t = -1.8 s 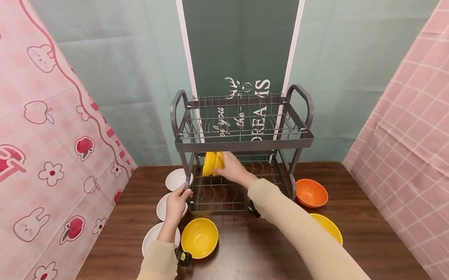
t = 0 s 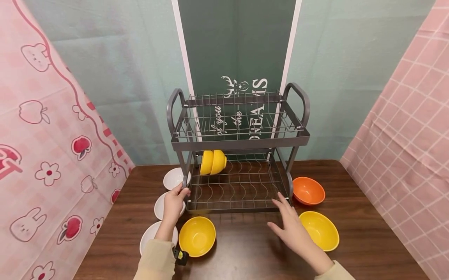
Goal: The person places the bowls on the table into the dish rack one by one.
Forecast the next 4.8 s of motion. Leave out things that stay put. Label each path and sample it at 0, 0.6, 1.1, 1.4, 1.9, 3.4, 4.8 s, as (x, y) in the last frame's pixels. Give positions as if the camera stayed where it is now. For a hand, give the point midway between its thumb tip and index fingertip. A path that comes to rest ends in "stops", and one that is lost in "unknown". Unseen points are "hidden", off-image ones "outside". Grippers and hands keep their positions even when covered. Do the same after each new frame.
yellow bowl: (319, 231) (319, 231) (319, 230) (319, 230) (319, 230) (300, 209) (248, 211)
right hand: (276, 214) (299, 220) (307, 229) (304, 236) (307, 240) (287, 220) (241, 232)

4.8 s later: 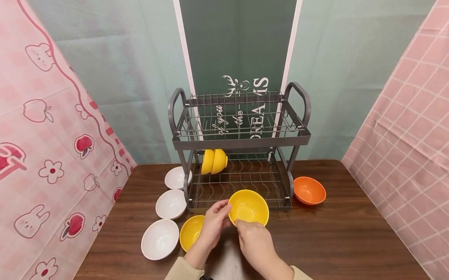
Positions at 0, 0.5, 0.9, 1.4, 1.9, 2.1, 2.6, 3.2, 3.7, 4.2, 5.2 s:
yellow bowl: (248, 209) (244, 205) (239, 203) (239, 201) (239, 197) (239, 194) (240, 184) (240, 169) (237, 165) (233, 162) (228, 161)
left hand: (235, 205) (232, 204) (230, 203) (230, 203) (230, 200) (230, 197) (225, 196) (230, 206) stops
right hand: (242, 231) (238, 227) (243, 212) (249, 206) (248, 202) (248, 199) (249, 187) (247, 169) (242, 165) (237, 163) (229, 160)

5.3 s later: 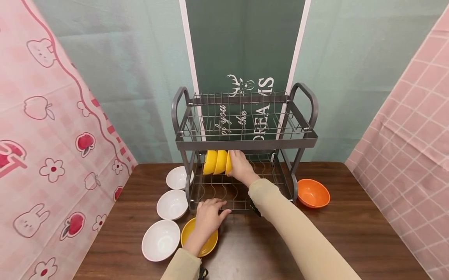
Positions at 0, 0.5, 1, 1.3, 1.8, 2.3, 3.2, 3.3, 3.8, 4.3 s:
right hand: (232, 161) (230, 160) (230, 160) (230, 160) (230, 160) (232, 159) (242, 164) (241, 167) (238, 188) (219, 225)

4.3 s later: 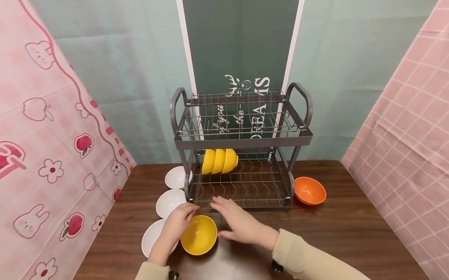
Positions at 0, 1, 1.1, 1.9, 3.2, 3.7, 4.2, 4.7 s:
yellow bowl: (199, 235) (201, 236) (203, 236) (211, 239) (220, 216) (225, 208) (229, 209) (230, 200)
left hand: (200, 213) (201, 213) (200, 213) (201, 212) (208, 214) (214, 209) (219, 207) (218, 199)
right hand: (218, 222) (212, 258) (213, 259) (224, 264) (232, 232) (237, 210) (237, 210) (237, 201)

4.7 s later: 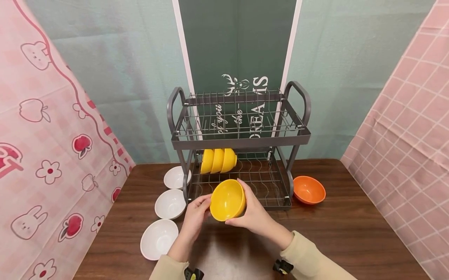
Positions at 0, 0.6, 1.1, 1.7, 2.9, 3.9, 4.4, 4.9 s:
yellow bowl: (228, 200) (236, 177) (241, 162) (243, 159) (238, 160) stops
left hand: (216, 199) (222, 198) (224, 203) stops
right hand: (235, 202) (242, 178) (245, 160) (244, 155) (237, 157) (236, 157) (239, 159) (239, 159)

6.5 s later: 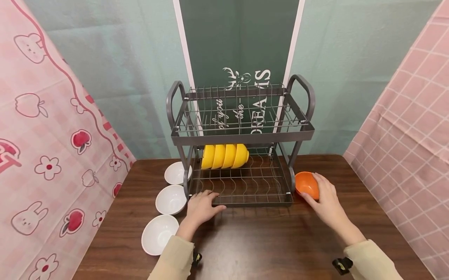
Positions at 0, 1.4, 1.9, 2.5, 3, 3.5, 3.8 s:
orange bowl: (308, 186) (313, 187) (318, 181) (313, 173) (300, 174) (292, 177) (280, 178)
right hand: (314, 185) (315, 203) (318, 200) (310, 193) (296, 191) (288, 195) (279, 198)

